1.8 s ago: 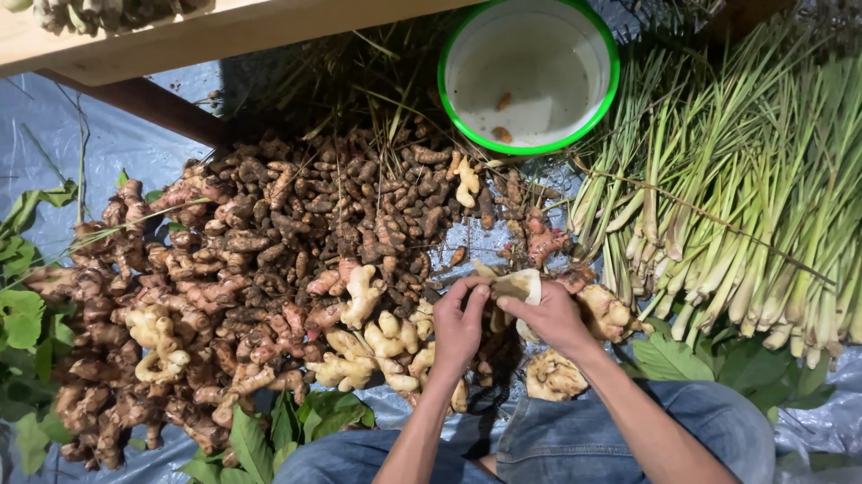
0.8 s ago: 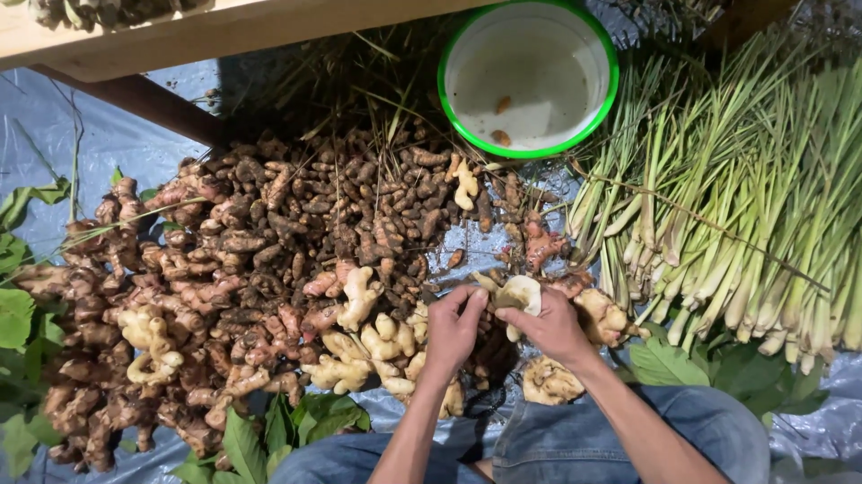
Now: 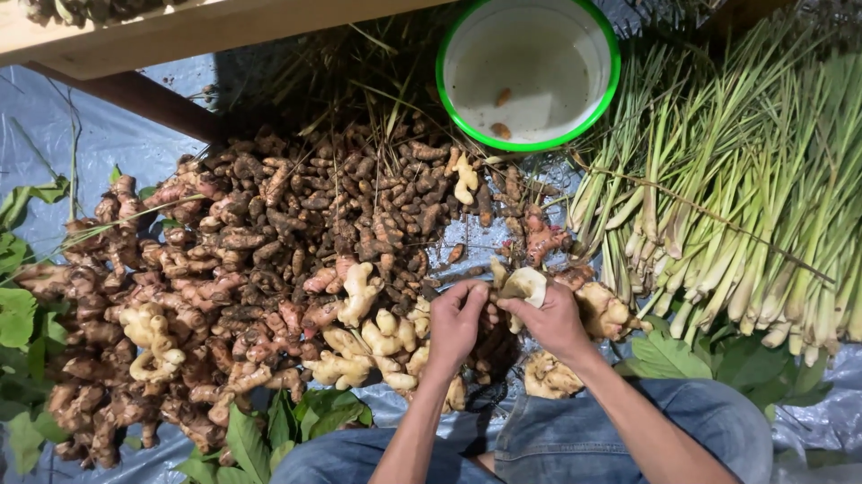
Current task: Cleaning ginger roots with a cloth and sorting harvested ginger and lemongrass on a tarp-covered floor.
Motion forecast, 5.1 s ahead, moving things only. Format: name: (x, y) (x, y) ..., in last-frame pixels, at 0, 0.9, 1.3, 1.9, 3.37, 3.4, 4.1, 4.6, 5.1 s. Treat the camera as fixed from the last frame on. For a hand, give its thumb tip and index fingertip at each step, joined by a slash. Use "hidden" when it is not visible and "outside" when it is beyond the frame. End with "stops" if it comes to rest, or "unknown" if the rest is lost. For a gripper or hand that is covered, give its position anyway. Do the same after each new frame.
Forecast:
left hand: (478, 286)/(489, 293) (485, 288)/(494, 289) (479, 283)/(493, 299) (481, 284)/(493, 286) (479, 282)/(484, 276) (479, 281)/(484, 276) (480, 285)/(486, 275) (484, 284)/(485, 272) (470, 279)/(476, 266)
right hand: (499, 299)/(509, 311) (504, 287)/(510, 300) (501, 290)/(511, 307) (494, 299)/(500, 303) (507, 276)/(507, 279) (505, 278)/(505, 280) (506, 285)/(509, 284) (495, 289)/(505, 297) (505, 281)/(505, 291)

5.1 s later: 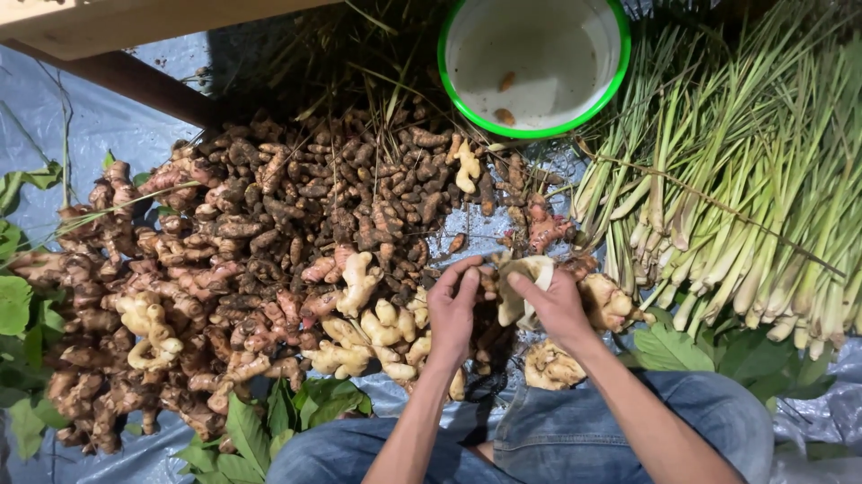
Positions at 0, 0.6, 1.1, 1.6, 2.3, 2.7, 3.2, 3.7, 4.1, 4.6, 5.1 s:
stained white cloth: (521, 282) (522, 264) (517, 265) (559, 342) (552, 427) (568, 439) (583, 439) (569, 423) (549, 380) (555, 426) (570, 446)
small orange-brown root: (486, 273) (485, 268) hidden hidden hidden hidden hidden hidden (515, 454) (536, 443) (543, 429)
left hand: (473, 270)/(479, 257) (488, 279)/(486, 250) (498, 277)/(500, 253) (516, 353)/(524, 330) (524, 448)/(537, 434) (576, 480)/(566, 453) outside outside (508, 434)/(530, 444) (539, 470)/(529, 416) (533, 443)/(530, 415)
right hand: (508, 273)/(508, 282) (523, 254)/(514, 266) (550, 246)/(502, 248) (604, 326)/(530, 319) (568, 461)/(563, 430) (589, 453)/(585, 471) (571, 446)/(564, 418) (557, 399)/(542, 391) (563, 392)/(555, 375) (545, 431)/(554, 406) (559, 440)/(566, 420)

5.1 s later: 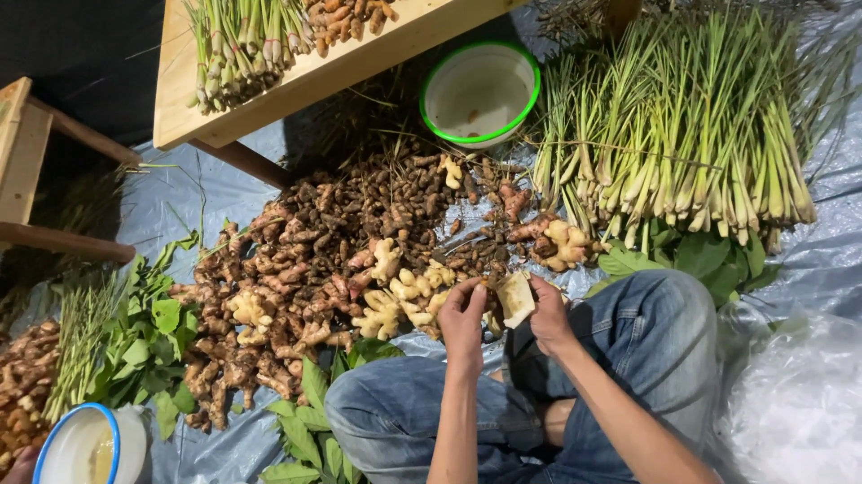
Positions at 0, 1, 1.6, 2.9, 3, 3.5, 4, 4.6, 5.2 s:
left hand: (479, 289)/(480, 280) (483, 285)/(489, 274) (482, 286)/(487, 271) (492, 282)/(498, 275) (490, 282)/(497, 273) (485, 282)/(489, 270) (487, 286)/(491, 271) stops
right hand: (503, 293)/(507, 282) (500, 289)/(499, 278) (502, 281)/(503, 274) (502, 285)/(506, 275) (506, 280)/(506, 271) (500, 285)/(502, 276) (512, 277)/(508, 275) (502, 280)/(501, 279) (502, 285)/(503, 278)

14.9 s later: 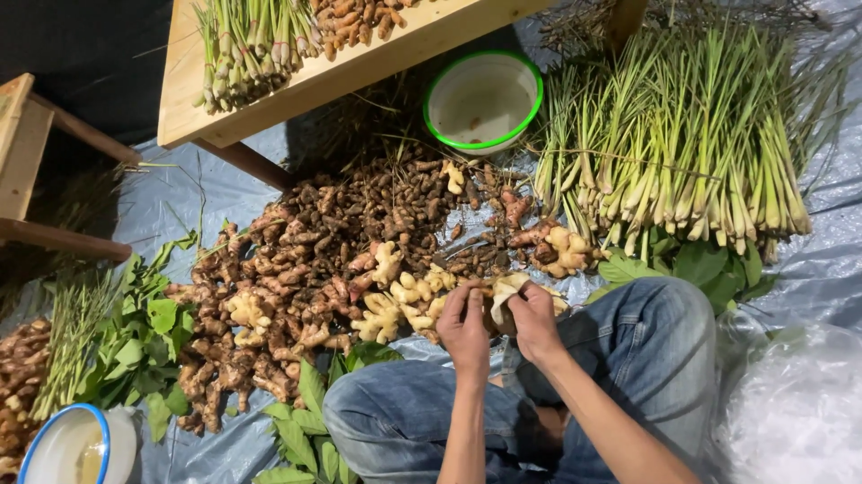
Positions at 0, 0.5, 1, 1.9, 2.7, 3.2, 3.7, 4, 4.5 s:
left hand: (476, 289)/(480, 280) (478, 289)/(481, 276) (456, 288)/(464, 276) (478, 291)/(480, 281) (486, 292)/(492, 288) (488, 292)/(494, 289) (473, 289)/(484, 287) (486, 291)/(490, 278) (491, 296)/(492, 275)

